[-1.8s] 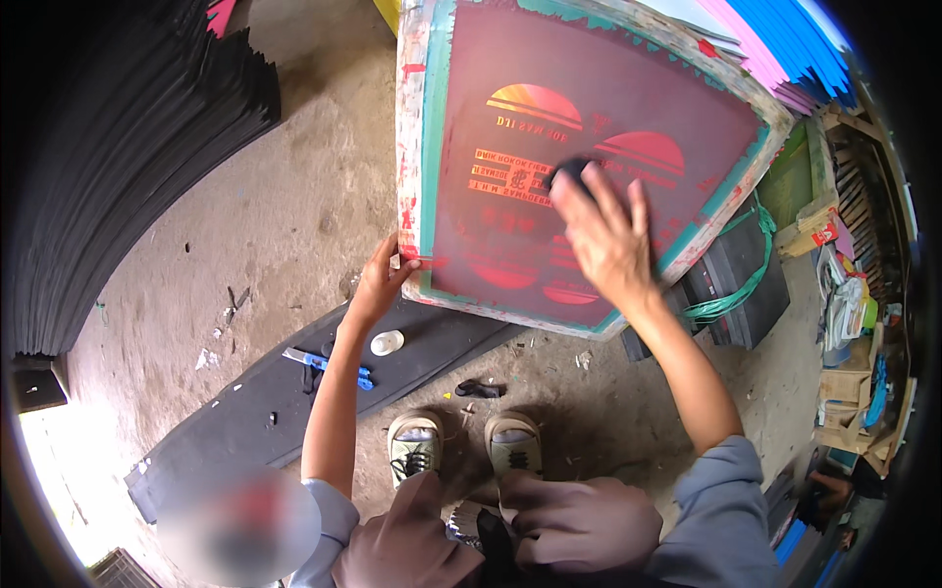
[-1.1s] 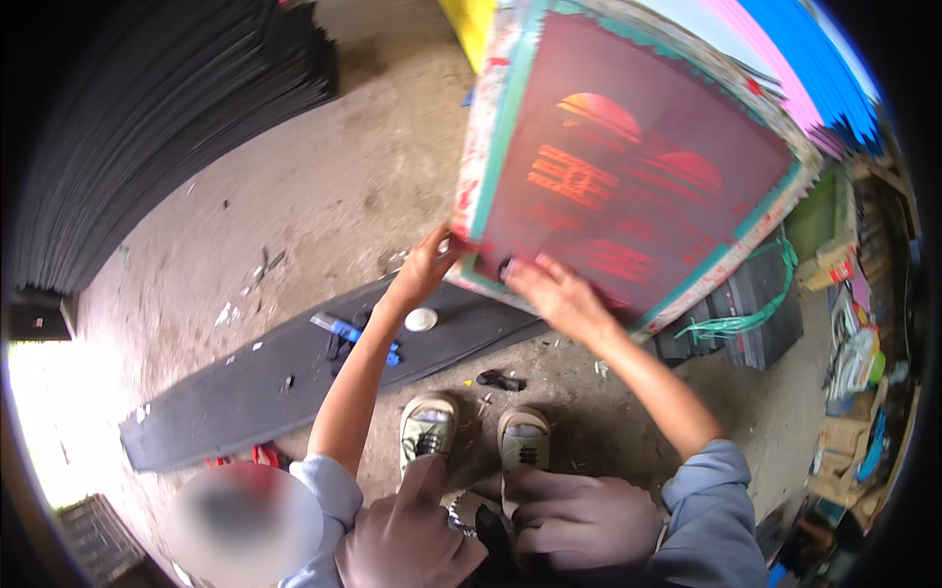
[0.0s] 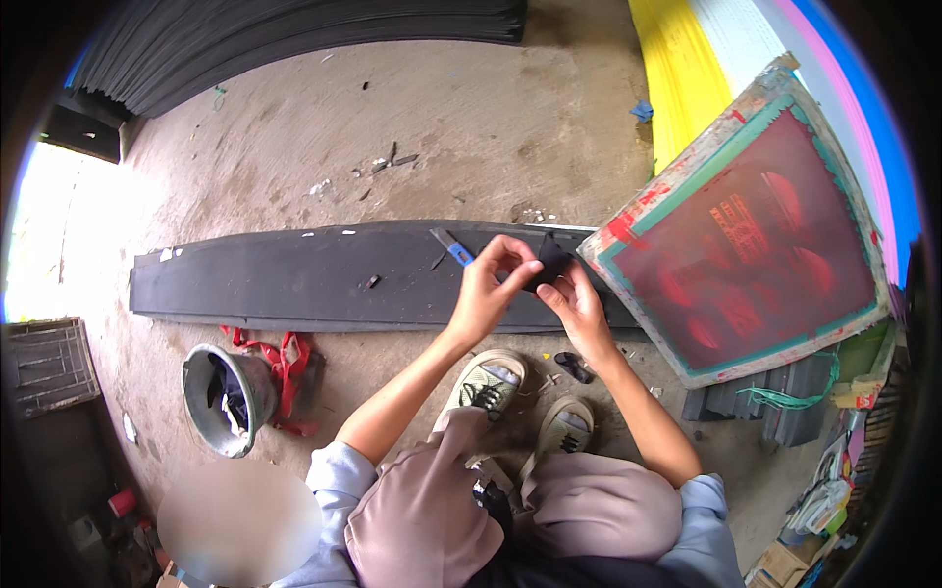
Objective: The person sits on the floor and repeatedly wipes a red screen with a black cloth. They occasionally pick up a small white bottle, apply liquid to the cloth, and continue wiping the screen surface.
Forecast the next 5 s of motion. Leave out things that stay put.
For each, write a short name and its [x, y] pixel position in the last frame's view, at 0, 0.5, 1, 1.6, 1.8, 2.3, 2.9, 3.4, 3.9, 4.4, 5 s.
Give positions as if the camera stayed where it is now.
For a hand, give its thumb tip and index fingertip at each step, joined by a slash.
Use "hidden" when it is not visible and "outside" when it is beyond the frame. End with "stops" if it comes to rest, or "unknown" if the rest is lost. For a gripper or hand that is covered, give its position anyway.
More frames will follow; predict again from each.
black cloth: [546, 263] [768, 268] [699, 235] [744, 192] [706, 250] [772, 252] [783, 231] [733, 197] [823, 198] [731, 293] [658, 340]
left hand: [533, 265]/[527, 259] [617, 225]/[614, 215] [641, 207]/[628, 188] [639, 206]/[630, 185] [637, 207]/[628, 185] [625, 207]/[616, 181] [625, 212]/[610, 180] [621, 214]/[608, 182] [625, 228]/[615, 190] [548, 226]/[550, 195] [613, 281]/[618, 251]
right hand: [545, 286]/[551, 255] [758, 282]/[767, 265] [690, 262]/[693, 219] [708, 228]/[727, 185] [682, 279]/[693, 236] [714, 284]/[744, 241] [705, 255]/[751, 220] [657, 220]/[696, 180] [769, 201]/[808, 180] [710, 298]/[698, 272] [635, 260]/[640, 243]

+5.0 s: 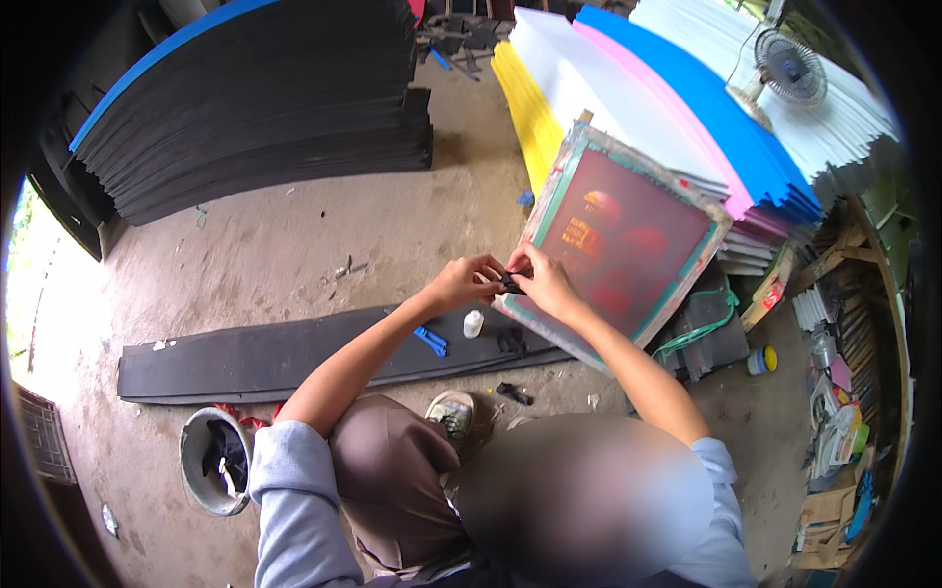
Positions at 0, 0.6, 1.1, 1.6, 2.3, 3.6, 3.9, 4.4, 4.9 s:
black cloth: [511, 343] [508, 350] [515, 344] [516, 349] [512, 331] [551, 275] [554, 262] [556, 312] [593, 277]
black cloth: [511, 282] [441, 317] [443, 309] [446, 300] stops
left hand: [499, 288]/[500, 274] [438, 331]/[439, 316] [468, 342]/[468, 319] [473, 349]/[469, 327] [486, 352]/[479, 332] [484, 337]/[479, 316] [493, 300]/[486, 283] [507, 278]/[510, 280] [501, 280]/[503, 283]
right hand: [511, 275]/[511, 263] [504, 360]/[509, 347] [507, 352]/[511, 346] [510, 363]/[511, 352] [518, 325]/[514, 319] [547, 312]/[539, 275] [546, 304]/[543, 267] [553, 337]/[543, 305] [580, 309]/[573, 274]

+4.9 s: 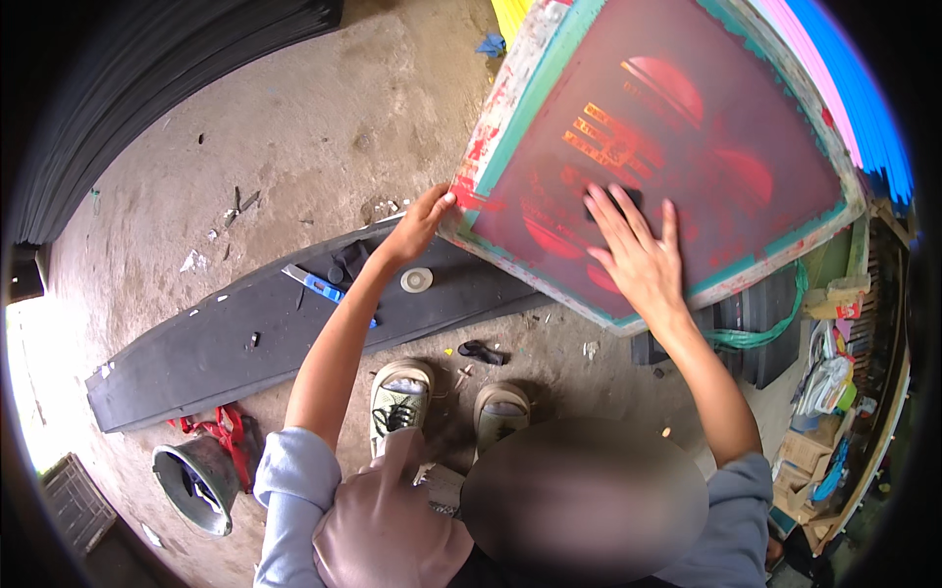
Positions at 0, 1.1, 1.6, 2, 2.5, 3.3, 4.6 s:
black cloth: [615, 204] [581, 243] [629, 209] [618, 209] [505, 185] [556, 227] [532, 175]
right hand: [585, 248]/[580, 194] [557, 281]/[556, 241] [566, 237]/[607, 200] [554, 243]/[588, 203] [512, 245]/[495, 195] [559, 272]/[536, 231] [512, 232]/[501, 180]

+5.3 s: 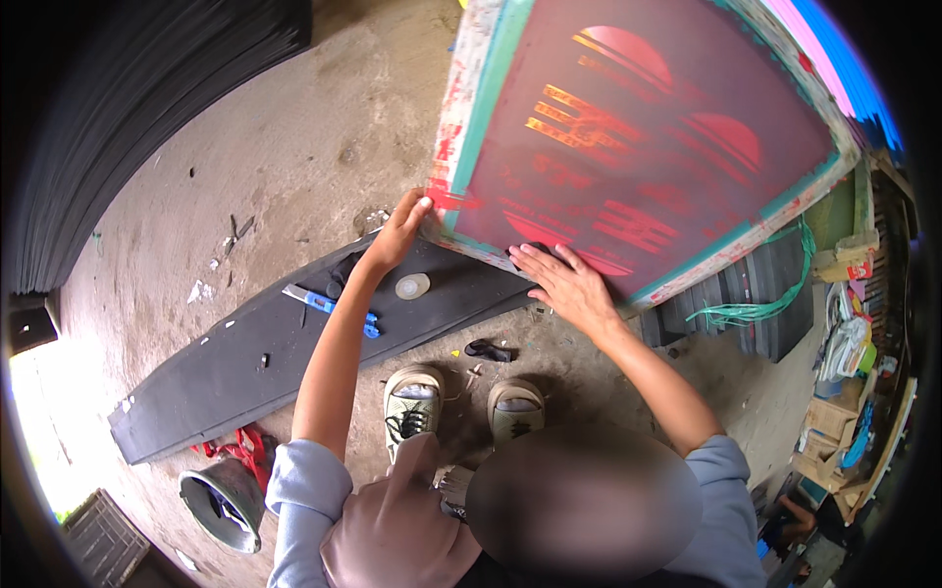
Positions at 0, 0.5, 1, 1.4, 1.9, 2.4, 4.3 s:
black cloth: [539, 257] [593, 198] [615, 200] [596, 248] [580, 274] [558, 266] [487, 275]
black cloth: [344, 272] [344, 272] [344, 272] [344, 272] [344, 272] [344, 272] [510, 140]
left hand: [428, 199]/[438, 194] [416, 200]/[425, 195] [415, 200]/[425, 195] [421, 201]/[425, 191] [417, 202]/[413, 188] [422, 200]/[428, 192] [450, 194]/[447, 178]
right hand: [531, 279]/[516, 240] [577, 235]/[575, 185] [613, 226]/[601, 182] [590, 267]/[579, 232] [577, 288]/[573, 253] [540, 291]/[541, 252] [508, 198]/[492, 150]

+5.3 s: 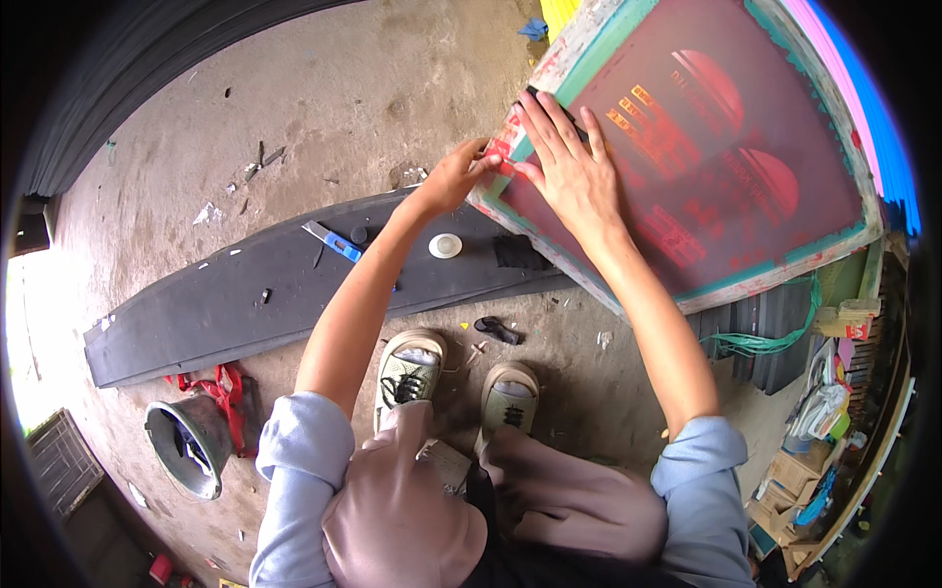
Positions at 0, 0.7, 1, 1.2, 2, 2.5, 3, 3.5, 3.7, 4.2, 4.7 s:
black cloth: [548, 113] [556, 219] [649, 141] [640, 196] [634, 197] [615, 215] [629, 263] [582, 242] [735, 111] [713, 196] [605, 277]
left hand: [500, 166]/[494, 149] [497, 169]/[490, 152] [477, 167]/[474, 154] [486, 167]/[486, 158] [493, 177]/[477, 127] [511, 186]/[478, 125] [507, 194]/[477, 128] [507, 203]/[465, 129] [510, 205]/[465, 130] [492, 200]/[463, 139] [436, 233]/[437, 203]
right hand: [525, 179]/[525, 120] [540, 257]/[537, 211] [618, 188]/[632, 134] [595, 219]/[632, 183] [625, 237]/[640, 197] [610, 249]/[615, 210] [609, 282]/[634, 256] [599, 276]/[592, 237] [709, 164]/[740, 114] [685, 229]/[710, 190] [575, 281]/[563, 268]

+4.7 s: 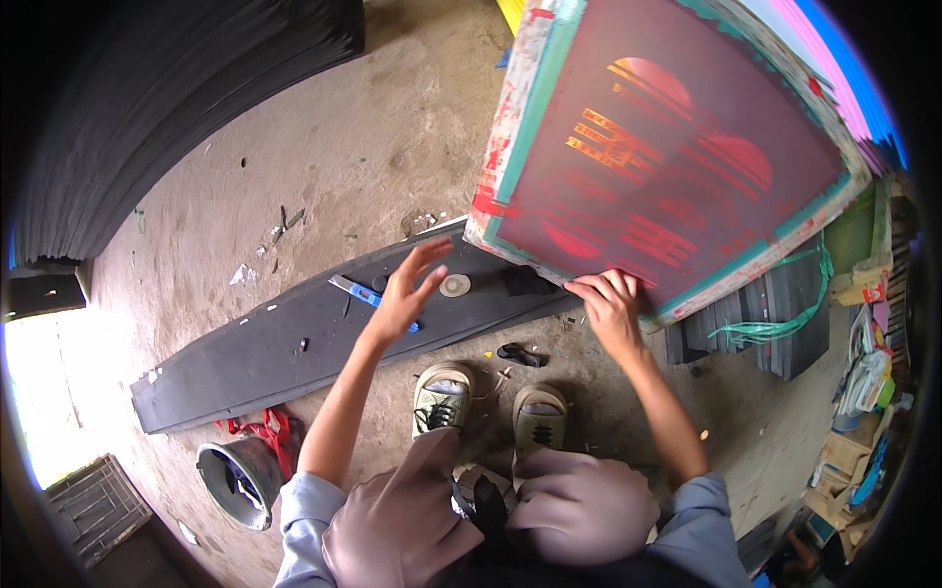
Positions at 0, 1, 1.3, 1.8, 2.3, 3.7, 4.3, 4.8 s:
black cloth: [618, 287] [540, 266] [537, 279] [532, 291] [732, 196] [700, 187] [648, 300] [665, 289]
small white bottle: [455, 285] [456, 299] [495, 304] [513, 306] [440, 267] [427, 265] stops
left hand: [446, 270]/[446, 242] [461, 318]/[454, 286] [495, 327]/[490, 288] [507, 322]/[498, 294] [454, 275]/[447, 253] [530, 229]/[467, 162] [529, 220]/[473, 161] [524, 221]/[471, 170]
right hand: [586, 296]/[573, 285] [534, 279]/[534, 270] [545, 284]/[546, 271] [544, 298]/[539, 281] [693, 224]/[705, 188] [652, 217]/[666, 174] [603, 313]/[627, 279] [611, 296]/[653, 270]

